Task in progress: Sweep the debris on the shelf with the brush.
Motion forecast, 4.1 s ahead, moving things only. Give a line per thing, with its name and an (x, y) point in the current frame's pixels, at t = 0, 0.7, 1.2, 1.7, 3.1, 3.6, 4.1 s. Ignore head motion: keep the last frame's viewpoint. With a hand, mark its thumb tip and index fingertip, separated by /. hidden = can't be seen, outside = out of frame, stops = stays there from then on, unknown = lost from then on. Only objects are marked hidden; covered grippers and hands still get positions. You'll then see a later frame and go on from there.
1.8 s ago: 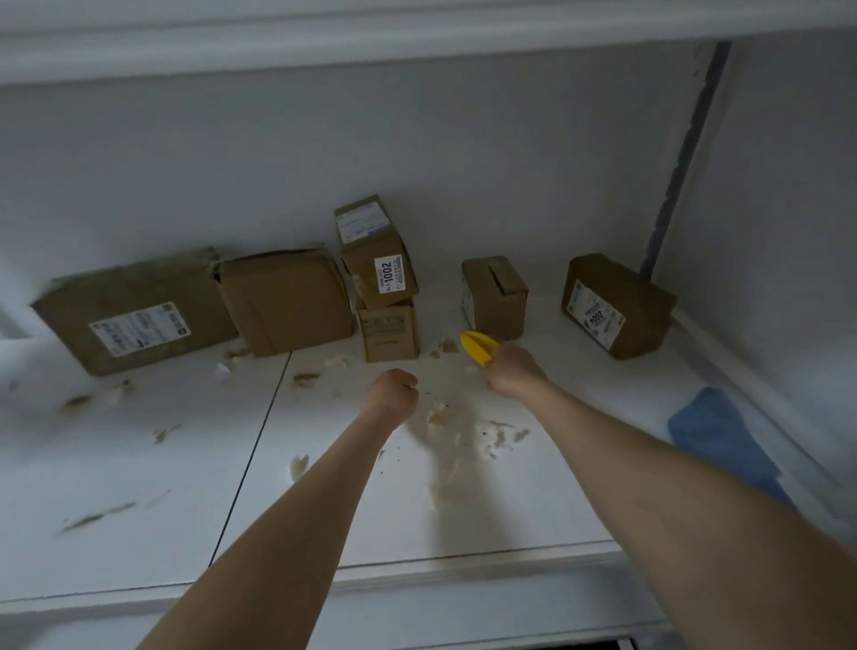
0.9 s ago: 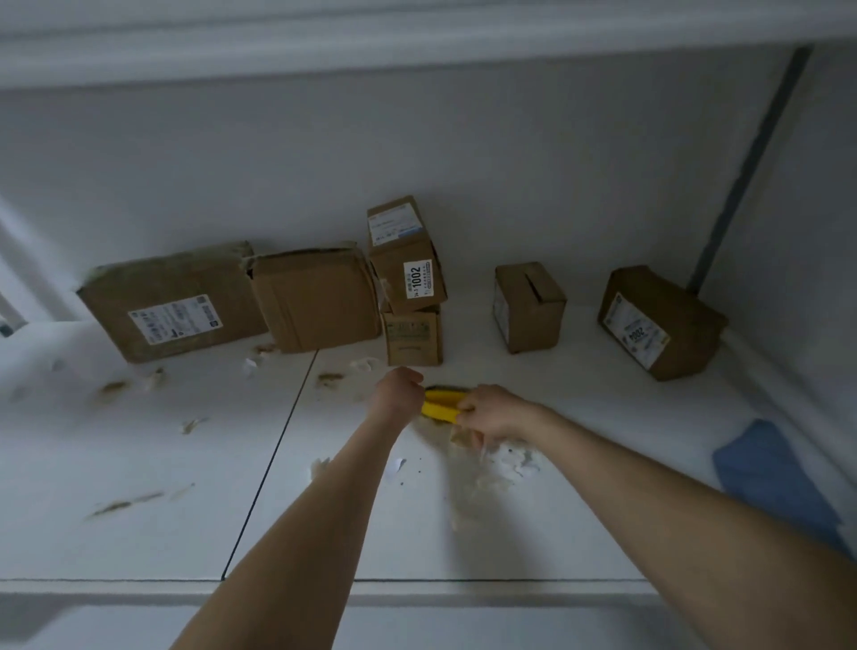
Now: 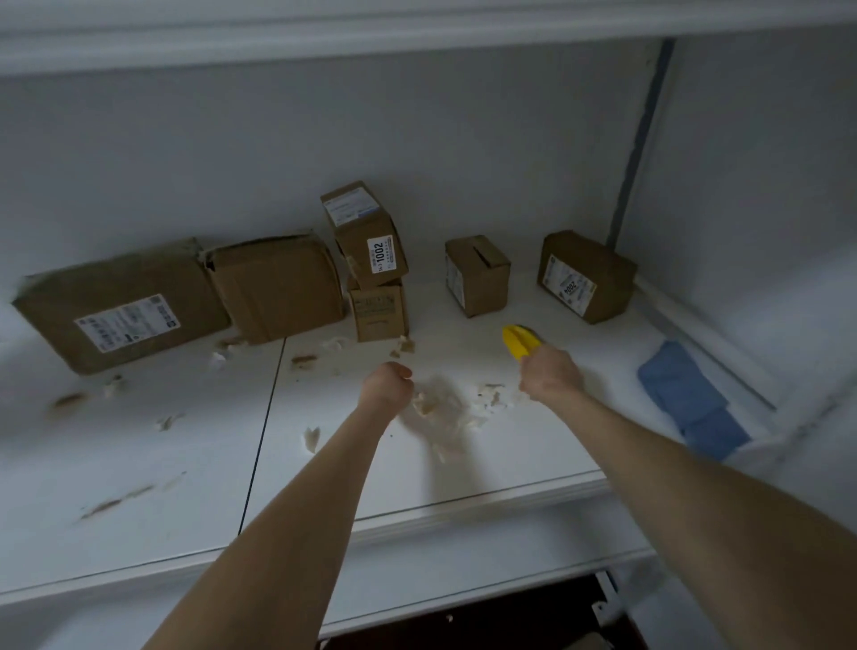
yellow scrub brush: (525, 347) (447, 377) (465, 394) (526, 407) (395, 365) (383, 390) (468, 384)
pile of paper scraps: (455, 409) (430, 433) (403, 426) (403, 426) (403, 426) (383, 440) (390, 432)
left hand: (401, 383)/(407, 370) (391, 396)/(391, 389) (390, 405)/(391, 403) (440, 450)/(444, 451) (339, 374)/(351, 366) (357, 398)/(359, 392) (359, 421)/(370, 410)
right hand: (529, 356)/(532, 360) (448, 392)/(447, 399) (455, 408)/(457, 387) (511, 423)/(513, 433) (412, 367)/(415, 383) (384, 398)/(388, 398) (466, 401)/(467, 384)

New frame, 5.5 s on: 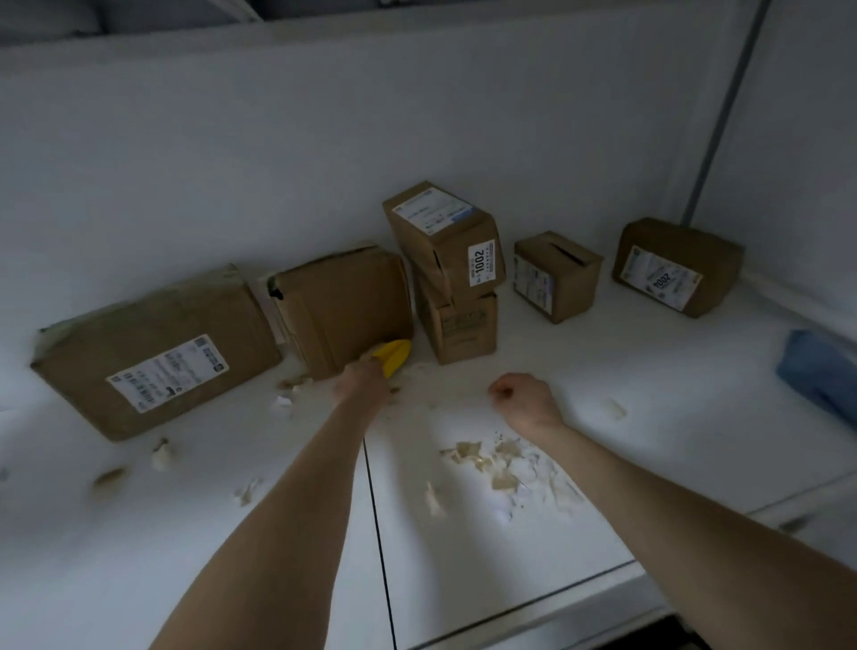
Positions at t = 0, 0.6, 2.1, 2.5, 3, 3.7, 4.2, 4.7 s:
yellow scrub brush: (384, 359) (373, 376) (379, 372) (479, 435) (452, 463) (484, 497) (481, 399) (488, 423)
pile of paper scraps: (516, 473) (516, 473) (516, 473) (517, 475) (526, 465) (547, 477) (552, 504) (552, 504)
left hand: (375, 377)/(373, 366) (359, 395)/(358, 396) (377, 382)/(371, 367) (462, 436)/(461, 447) (466, 485)/(455, 471) (513, 529)/(505, 513) (477, 400)/(462, 409) (477, 435)/(470, 451)
right hand: (498, 389)/(486, 390) (517, 390)/(503, 389) (519, 392)/(502, 390) (507, 400)/(494, 399) (564, 430)/(549, 414) (585, 449)/(569, 425) (591, 440)/(582, 417) (608, 451)/(599, 430)

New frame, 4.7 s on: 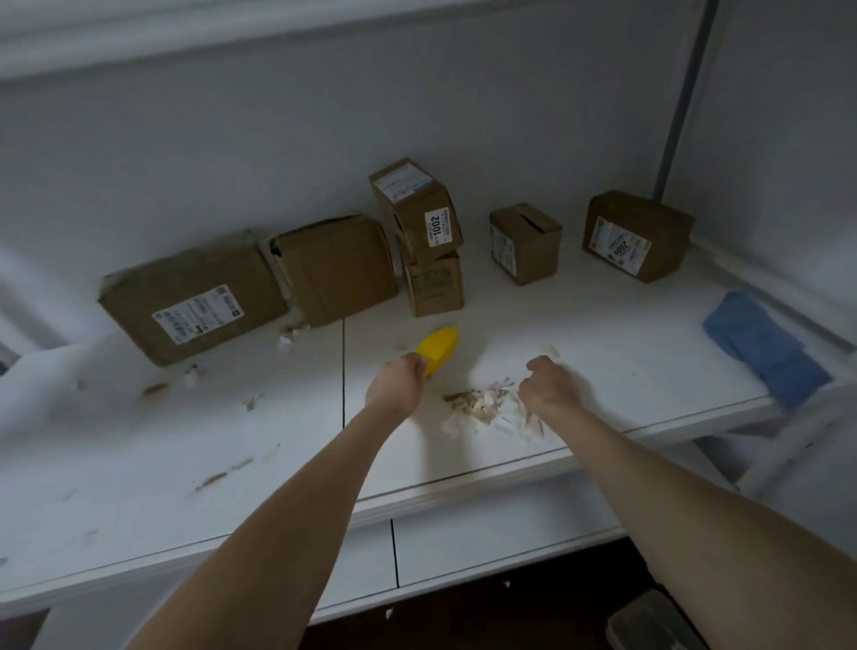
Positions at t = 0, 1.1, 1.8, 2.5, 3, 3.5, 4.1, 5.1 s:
yellow scrub brush: (431, 352) (386, 367) (342, 337) (339, 332) (333, 333) (332, 335) (398, 336) (403, 349)
left hand: (419, 359)/(417, 374) (389, 384)/(384, 388) (345, 352)/(347, 345) (339, 346)/(342, 338) (334, 347)/(336, 348) (332, 349)/(336, 351) (397, 357)/(404, 343) (410, 375)/(406, 356)
right hand: (532, 382)/(532, 368) (508, 385)/(508, 363) (412, 352)/(414, 346) (409, 342)/(403, 339) (408, 331)/(407, 331) (411, 339)/(414, 336) (477, 350)/(476, 342) (554, 348)/(571, 355)

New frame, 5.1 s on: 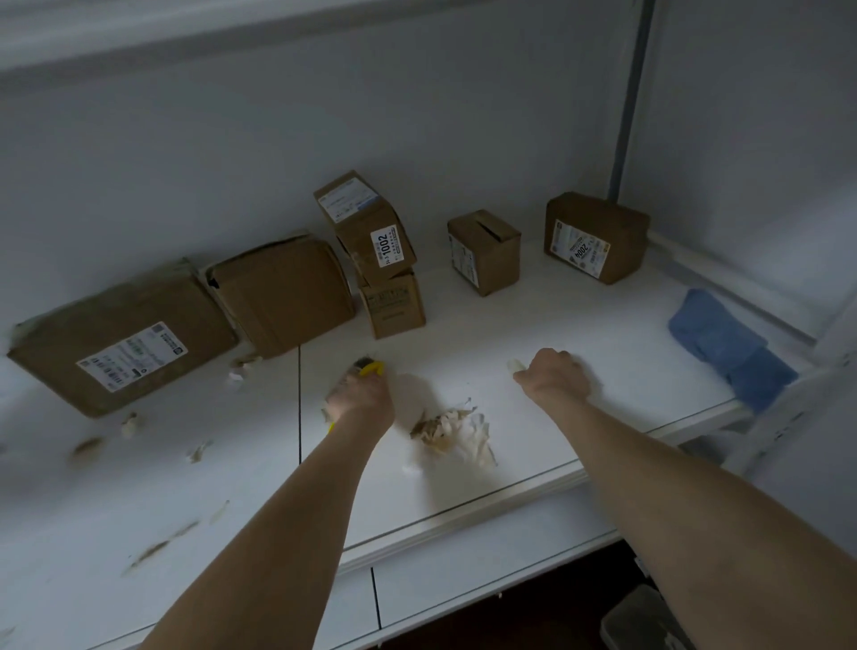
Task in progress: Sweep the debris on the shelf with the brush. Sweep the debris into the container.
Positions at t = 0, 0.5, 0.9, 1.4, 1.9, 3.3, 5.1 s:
yellow scrub brush: (359, 382) (352, 388) (354, 388) (350, 393) (316, 411) (362, 434) (362, 434)
small scrap of tape: (516, 366) (513, 364) (509, 361) (503, 357) (464, 373) hidden hidden
left hand: (369, 408)/(366, 386) (361, 408)/(361, 389) (358, 410)/(362, 397) (354, 424)/(353, 421) (326, 445)/(326, 441) (660, 418)/(662, 435) (662, 636)/(653, 625)
right hand: (521, 364)/(539, 369) (526, 363)/(537, 364) (522, 363)/(535, 370) (519, 362)/(526, 366) (481, 377)/(484, 385) (664, 435)/(677, 453) outside

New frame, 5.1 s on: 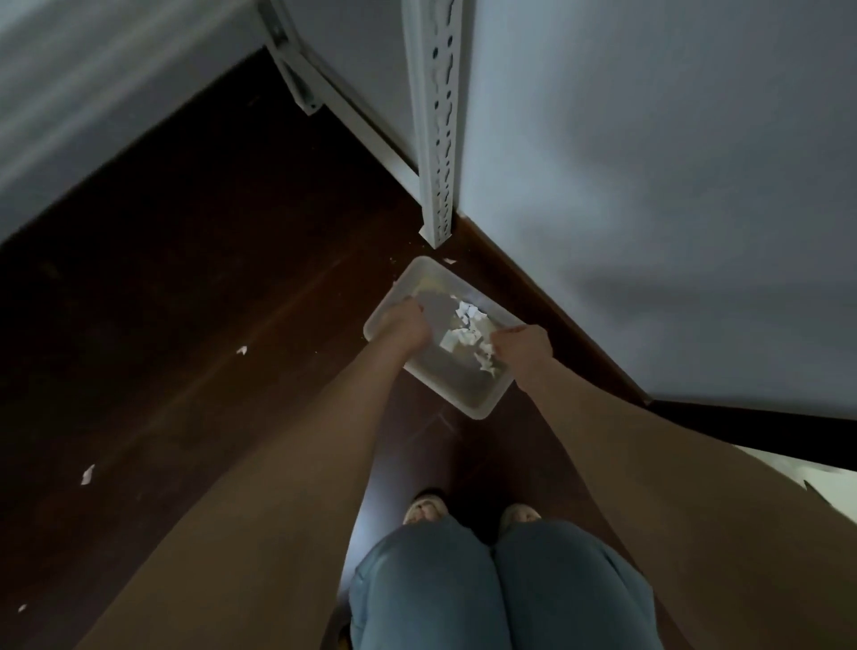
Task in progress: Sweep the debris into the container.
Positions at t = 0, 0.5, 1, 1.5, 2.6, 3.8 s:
translucent plastic container: (446, 336) (448, 339) (438, 312) (415, 282) hidden hidden
right hand: (494, 341)/(494, 341) (491, 330)/(490, 332) (490, 284)/(490, 286) (407, 194)/(418, 210) unknown

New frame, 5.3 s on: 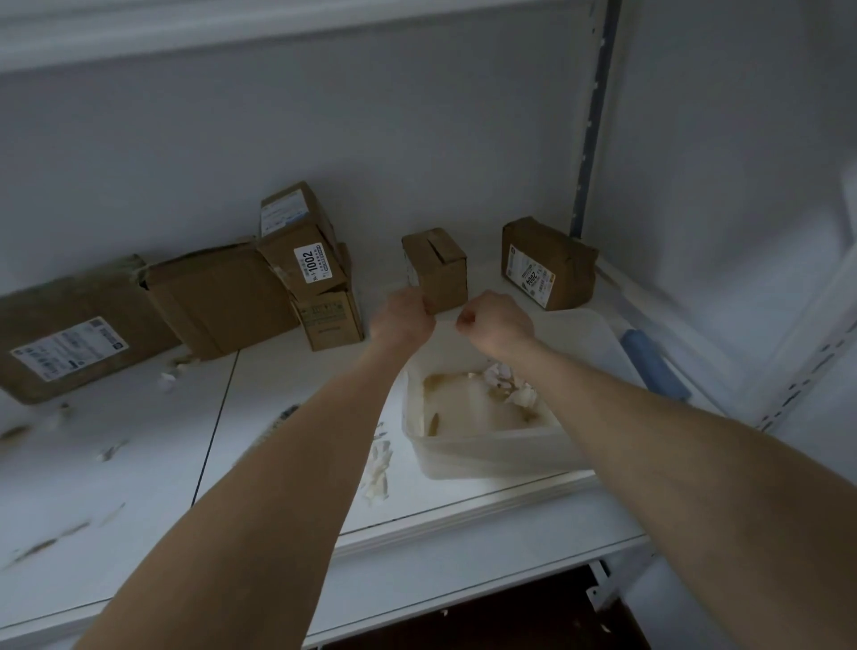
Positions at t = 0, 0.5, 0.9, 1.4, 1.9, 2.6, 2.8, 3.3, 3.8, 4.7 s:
translucent plastic container: (516, 398) (516, 398) (516, 398) (516, 398) (516, 398) (516, 398) (516, 398) (516, 398) (521, 387) (525, 384)
left hand: (421, 311)/(426, 308) (410, 318)/(426, 313) (415, 319)/(432, 311) (445, 317)/(438, 328) (445, 325)/(437, 333) (433, 317)/(445, 313) (437, 316)/(443, 315) (412, 339)/(392, 337) (391, 379)/(388, 369) (351, 376)/(358, 379)
right hand: (459, 316)/(459, 325) (455, 314)/(455, 312) (448, 305)/(455, 305) (453, 310)/(456, 317) (456, 317)/(457, 323) (462, 314)/(458, 311) (464, 307)/(459, 294) (460, 311)/(443, 306) (406, 343)/(395, 330) (378, 345)/(386, 327)

